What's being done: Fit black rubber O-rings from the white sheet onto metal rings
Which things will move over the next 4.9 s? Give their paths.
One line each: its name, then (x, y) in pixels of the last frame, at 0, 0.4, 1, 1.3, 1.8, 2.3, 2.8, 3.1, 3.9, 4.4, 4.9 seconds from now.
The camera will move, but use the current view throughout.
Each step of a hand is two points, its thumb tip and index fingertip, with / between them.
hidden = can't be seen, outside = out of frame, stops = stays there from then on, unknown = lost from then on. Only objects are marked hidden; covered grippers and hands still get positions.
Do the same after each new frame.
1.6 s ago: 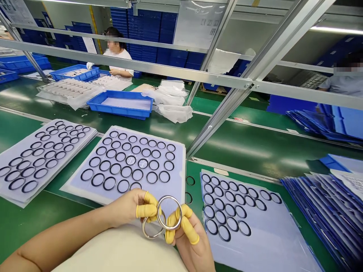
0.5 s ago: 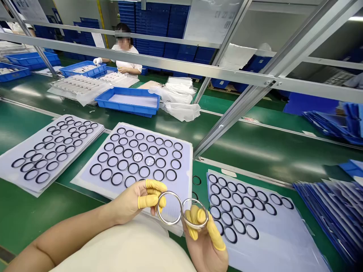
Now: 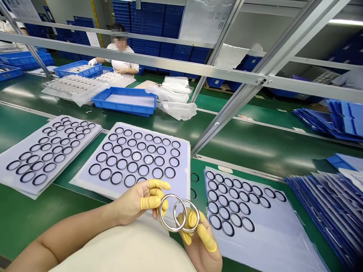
stack of shiny metal rings: (187, 215) (177, 213) (174, 216) (181, 210) (178, 199) (174, 204) (176, 207) (175, 202) (168, 205) (164, 206) (162, 206)
shiny metal ring: (142, 181) (142, 181) (142, 181) (142, 184) (156, 191) (162, 203) hidden hidden hidden hidden hidden
shiny metal ring: (130, 181) (130, 181) (130, 181) (130, 181) (130, 181) (130, 181) (133, 180) (135, 180) (156, 204) hidden hidden
shiny metal ring: (116, 178) (116, 178) (116, 178) (116, 178) (116, 178) (116, 178) (116, 178) (116, 178) (116, 178) (115, 178) (135, 199)
left hand: (162, 201)/(169, 190) (161, 204)/(167, 192) (162, 202)/(167, 190) (145, 187)/(148, 185) (149, 184)/(147, 186) (154, 188)/(155, 184) (138, 184)/(140, 181) (129, 184)/(131, 187) (147, 192)/(150, 185) (116, 185)/(117, 185) (124, 189)/(129, 181)
right hand: (200, 224)/(190, 219) (189, 226)/(179, 221) (185, 229)/(173, 224) (186, 215)/(179, 214) (180, 205)/(175, 208) (177, 216)/(166, 215) (183, 217)/(176, 208) (180, 211)/(176, 207) (170, 218)/(162, 218) (167, 214)/(163, 214) (163, 214)/(160, 218)

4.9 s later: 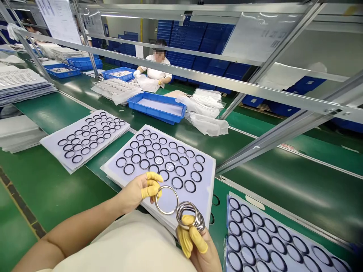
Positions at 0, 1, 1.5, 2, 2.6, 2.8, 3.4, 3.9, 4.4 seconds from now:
stack of shiny metal rings: (190, 217) (187, 225) (186, 213) (190, 216) (193, 219) (193, 214) (193, 211) (192, 213) (192, 216)
shiny metal ring: (129, 169) (129, 169) (143, 175) (179, 215) hidden hidden hidden hidden hidden
shiny metal ring: (121, 162) (121, 162) (121, 162) (121, 162) (121, 162) (120, 162) (135, 162) (181, 208) hidden
left hand: (159, 187)/(160, 182) (163, 192)/(164, 184) (139, 174)/(140, 175) (175, 197)/(173, 189) (142, 169)/(142, 163) (119, 165)/(117, 163) (132, 167)/(133, 167) (176, 188)/(176, 184) (182, 196)/(181, 191)
right hand: (192, 225)/(186, 228) (194, 235)/(187, 237) (189, 215)/(184, 222) (196, 230)/(186, 234) (200, 232)/(181, 223) (188, 224)/(180, 218) (190, 219)/(182, 218) (193, 224)/(183, 222) (191, 232)/(178, 227)

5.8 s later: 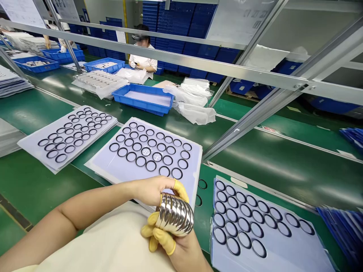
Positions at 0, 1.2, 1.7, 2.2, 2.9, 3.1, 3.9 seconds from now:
stack of shiny metal rings: (175, 215) (188, 223) (182, 226) (188, 232) (181, 220) (182, 221) (186, 222)
left hand: (175, 209)/(183, 207) (161, 216)/(174, 218) (135, 260)/(170, 260) (166, 217)/(174, 244) (178, 221)/(175, 224) (174, 212)/(177, 229) (149, 257)/(169, 246)
right hand: (155, 230)/(147, 225) (169, 223)/(162, 211) (153, 270)/(157, 207) outside/(177, 193) (169, 261)/(162, 214) (176, 257)/(163, 224) (166, 249)/(158, 217)

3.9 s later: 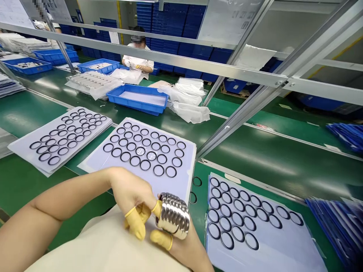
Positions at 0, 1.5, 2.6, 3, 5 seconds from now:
stack of shiny metal rings: (173, 215) (169, 203) (173, 209) (170, 212) (175, 218)
left hand: (134, 251)/(156, 240) (169, 196)/(167, 205) (169, 199)/(168, 209) (142, 204)/(146, 219) (148, 212)/(165, 240)
right hand: (152, 242)/(147, 213) (165, 239)/(147, 215) (162, 256)/(152, 210) (159, 267)/(148, 223) (143, 242)/(143, 224)

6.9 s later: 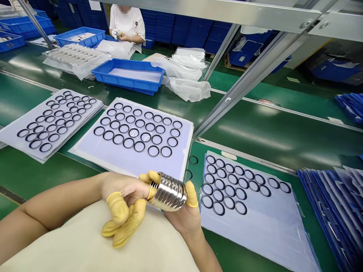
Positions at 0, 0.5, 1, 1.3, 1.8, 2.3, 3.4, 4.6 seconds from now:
stack of shiny metal rings: (168, 192) (171, 190) (169, 180) (171, 179) (177, 182) (178, 181) (165, 165) (137, 166)
left hand: (122, 209)/(163, 196) (120, 225)/(166, 210) (152, 202)/(180, 206) (148, 199)/(177, 203) (154, 199)/(180, 207) (162, 168)/(178, 198) (160, 166)/(163, 170) (130, 171)/(140, 163)
right hand: (189, 178)/(152, 179) (191, 179)/(158, 176) (185, 164)/(157, 167) (184, 162)/(159, 166) (195, 166)/(163, 167) (204, 183)/(162, 163) (179, 173)/(186, 167) (185, 167)/(189, 160)

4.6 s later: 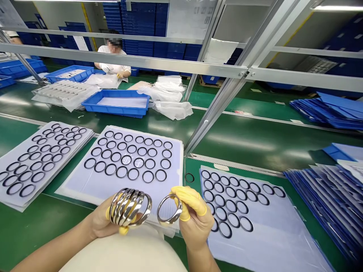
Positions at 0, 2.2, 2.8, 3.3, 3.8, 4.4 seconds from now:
stack of shiny metal rings: (130, 208) (191, 214) (146, 192) (92, 184) (81, 172) (100, 174)
left hand: (123, 216)/(133, 203) (200, 222)/(192, 227) (141, 201)/(140, 202) (87, 192)/(91, 190) (57, 183)/(63, 177) (82, 189)/(84, 187)
right hand: (177, 199)/(179, 195) (209, 214)/(192, 217) unknown

